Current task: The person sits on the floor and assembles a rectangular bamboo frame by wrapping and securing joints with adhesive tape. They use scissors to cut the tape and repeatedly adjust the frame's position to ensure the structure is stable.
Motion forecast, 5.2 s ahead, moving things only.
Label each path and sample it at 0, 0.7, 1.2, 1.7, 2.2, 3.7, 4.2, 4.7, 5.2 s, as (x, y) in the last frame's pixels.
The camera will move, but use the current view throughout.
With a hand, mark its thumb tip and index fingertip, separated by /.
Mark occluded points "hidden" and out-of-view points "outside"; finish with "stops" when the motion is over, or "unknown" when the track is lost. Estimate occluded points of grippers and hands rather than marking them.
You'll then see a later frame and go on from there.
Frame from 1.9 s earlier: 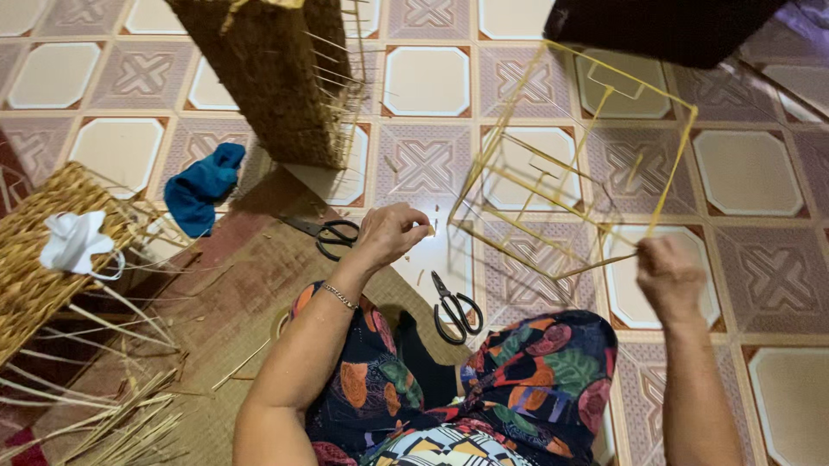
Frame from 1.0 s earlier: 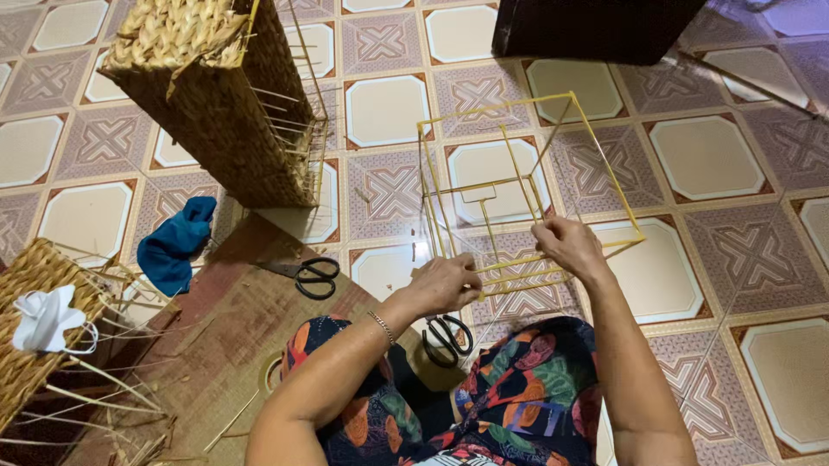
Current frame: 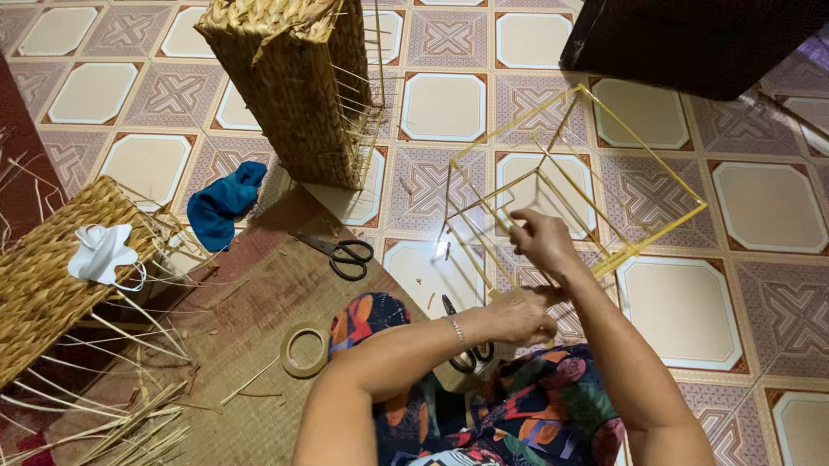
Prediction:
yellow rectangular box frame: (563, 201) (586, 204) (603, 207) (603, 205) (596, 204) (560, 204) (584, 206) (570, 200) (596, 188)
roll of brown adhesive tape: hidden (475, 291) (448, 250) hidden hidden (461, 260) (544, 307) hidden hidden
left hand: (544, 342)/(545, 344) (515, 322)/(504, 322) (499, 268)/(494, 268) (510, 277)/(508, 271) (495, 271)/(493, 267) (465, 232)/(470, 230) (551, 300)/(551, 296) (532, 307)/(530, 302) (506, 306)/(504, 304)
right hand: (514, 228)/(512, 216) (571, 250)/(571, 250) (572, 250)/(571, 250) (552, 246)/(560, 252) (605, 267)/(616, 264) (671, 240)/(661, 247) (609, 262)/(595, 265) (550, 278)/(545, 279) (634, 252)/(622, 249)

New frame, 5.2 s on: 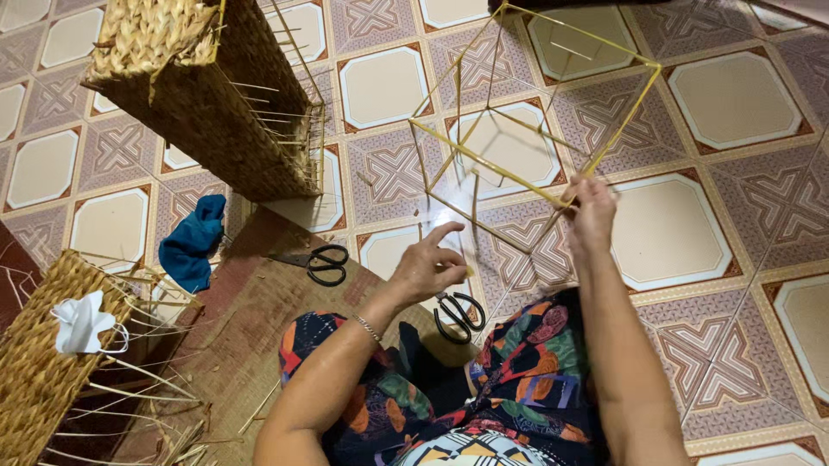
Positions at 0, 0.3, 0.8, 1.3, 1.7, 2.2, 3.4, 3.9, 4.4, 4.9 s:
yellow rectangular box frame: (528, 127) (530, 128) (539, 139) (556, 140) (557, 145) (526, 154) (541, 133) (537, 152) (535, 154) (528, 152)
left hand: (464, 272)/(463, 270) (457, 269)/(454, 269) (446, 250)/(441, 249) (469, 242)/(466, 242) (485, 264)/(481, 260) (504, 291)/(501, 287) (467, 257)/(465, 255) (455, 240)/(451, 237) stops
right hand: (582, 179)/(571, 180) (580, 190)/(572, 190) (632, 186)/(625, 190) (575, 217)/(570, 217) (581, 199)/(568, 206) (587, 191)/(569, 197) (569, 196)/(552, 205) (639, 183)/(618, 188) (612, 230)/(611, 222) (612, 217)/(614, 218)

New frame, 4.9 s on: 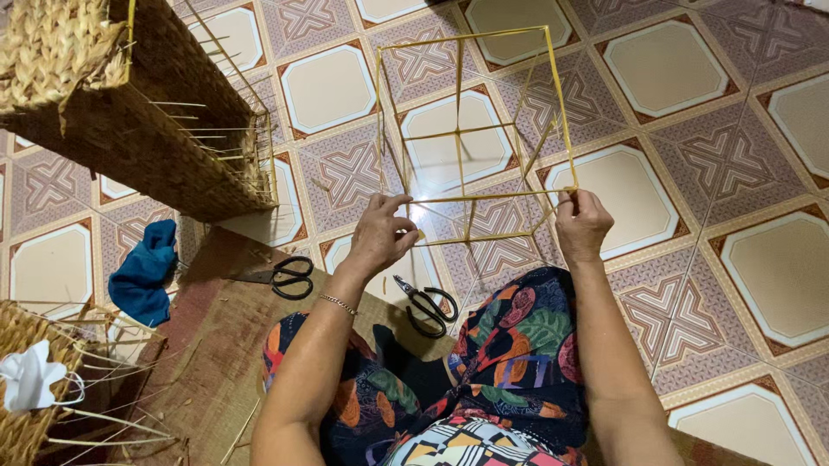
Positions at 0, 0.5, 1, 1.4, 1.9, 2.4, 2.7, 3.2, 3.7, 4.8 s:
yellow rectangular box frame: (475, 136) (465, 128) (462, 126) (457, 127) (460, 126) (472, 147) (471, 146) (458, 138) (458, 138) (472, 143)
roll of brown adhesive tape: hidden hidden hidden hidden hidden (377, 237) (380, 237) (372, 269) (325, 261) (335, 288)
left hand: (416, 235)/(412, 235) (420, 238)/(417, 236) (422, 239)/(419, 235) (424, 242)/(421, 239) (425, 245)/(422, 244) (386, 226)/(382, 224) (389, 224)/(383, 216) (384, 237)/(391, 243) (372, 258)/(373, 247) (346, 297)/(348, 277)
right hand: (567, 191)/(569, 192) (569, 169)/(576, 156) (530, 182)/(523, 181) (525, 161)/(515, 162) (504, 156)/(499, 156) (574, 115)/(560, 116) (509, 153)/(507, 149) (391, 243)/(371, 241) (382, 249)/(385, 252) (403, 200)/(406, 184)

